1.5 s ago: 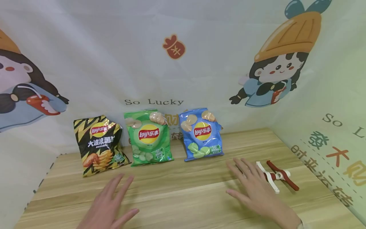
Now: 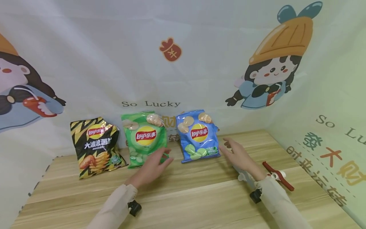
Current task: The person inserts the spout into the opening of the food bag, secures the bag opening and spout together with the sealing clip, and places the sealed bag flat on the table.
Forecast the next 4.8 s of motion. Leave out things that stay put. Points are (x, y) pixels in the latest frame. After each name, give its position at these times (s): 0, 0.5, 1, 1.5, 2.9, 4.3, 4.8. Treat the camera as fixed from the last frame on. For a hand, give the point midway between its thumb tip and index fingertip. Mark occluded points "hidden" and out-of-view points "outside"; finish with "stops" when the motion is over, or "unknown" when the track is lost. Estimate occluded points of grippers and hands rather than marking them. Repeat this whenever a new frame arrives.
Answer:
blue Lay's chip bag: (198, 135) (198, 135) (198, 136) (198, 138) (184, 150) (168, 186) (170, 188)
left hand: (169, 151) (174, 141) (178, 141) (182, 147) (166, 160) (150, 195) (150, 197)
right hand: (215, 140) (210, 135) (207, 137) (205, 140) (194, 154) (182, 188) (183, 189)

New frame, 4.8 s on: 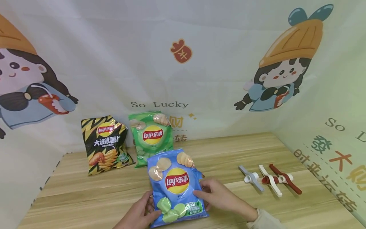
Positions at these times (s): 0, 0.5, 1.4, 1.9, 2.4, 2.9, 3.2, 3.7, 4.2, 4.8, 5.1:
grey sealing clip: (252, 178) (252, 178) (249, 172) (243, 172) (220, 180) (206, 189) (205, 193) (204, 197) (205, 199) (197, 189) (192, 186)
white capped spout: (249, 179) (249, 179) (248, 177) (242, 176) (219, 182) (208, 193) (205, 196) (205, 200) (207, 205) (200, 196) (193, 189)
left hand: (157, 195) (156, 193) (166, 185) (175, 184) (179, 183) (180, 188) (181, 190) (181, 197) (183, 198) (181, 193) (177, 194)
right hand: (189, 189) (201, 175) (236, 170) (231, 171) (205, 178) (195, 184) (193, 193) (193, 200) (195, 202) (190, 182) (189, 177)

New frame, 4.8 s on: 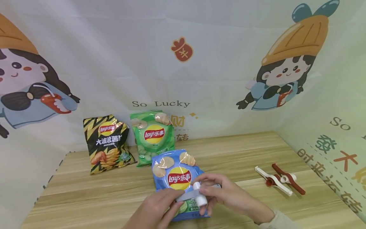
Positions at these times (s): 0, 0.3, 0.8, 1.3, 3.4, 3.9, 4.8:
grey sealing clip: (196, 192) (190, 187) (186, 184) (187, 181) hidden hidden hidden
white capped spout: (200, 197) (193, 189) (192, 185) (193, 191) (201, 171) (203, 164) (202, 154)
left hand: (182, 193) (178, 194) (182, 195) (175, 186) (173, 226) (172, 196) (168, 156)
right hand: (191, 181) (191, 176) (184, 181) (186, 186) (197, 167) (199, 161) (197, 150)

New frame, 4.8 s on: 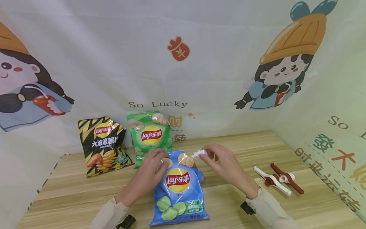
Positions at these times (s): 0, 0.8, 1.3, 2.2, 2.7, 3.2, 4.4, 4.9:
blue Lay's chip bag: (178, 187) (178, 188) (179, 186) (171, 183) (171, 184) (172, 187) (173, 192) (173, 192)
white capped spout: (200, 155) (200, 156) (202, 152) (197, 159) (194, 160) (190, 166) (189, 169) (188, 169)
left hand: (166, 157) (165, 152) (166, 151) (154, 157) (161, 158) (177, 163) (185, 168) (184, 168)
right hand: (195, 151) (197, 150) (200, 147) (195, 152) (190, 154) (185, 160) stops

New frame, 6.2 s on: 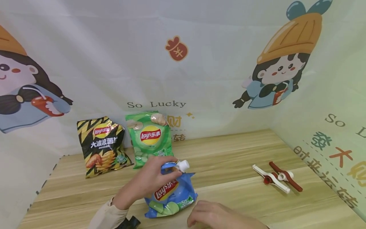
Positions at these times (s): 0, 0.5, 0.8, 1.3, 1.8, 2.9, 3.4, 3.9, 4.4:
grey sealing clip: hidden hidden hidden (187, 224) (199, 211) (199, 172) (184, 172) (180, 171) (178, 170)
right hand: (185, 221) outside outside outside (198, 213) (199, 177) (188, 175) (185, 175) (182, 172)

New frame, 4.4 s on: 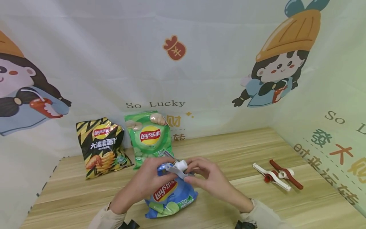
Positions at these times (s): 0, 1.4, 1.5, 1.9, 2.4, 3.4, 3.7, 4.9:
grey sealing clip: (178, 170) (175, 166) (175, 165) (173, 163) (176, 166) (177, 169) (179, 171) (176, 169)
white capped spout: (181, 165) (182, 166) (182, 165) (182, 165) (184, 169) stops
left hand: (175, 166) (175, 157) (173, 154) (172, 157) (174, 160) (175, 164) stops
right hand: (182, 171) (178, 162) (178, 162) (178, 162) (179, 162) (179, 168) (179, 170) (177, 167)

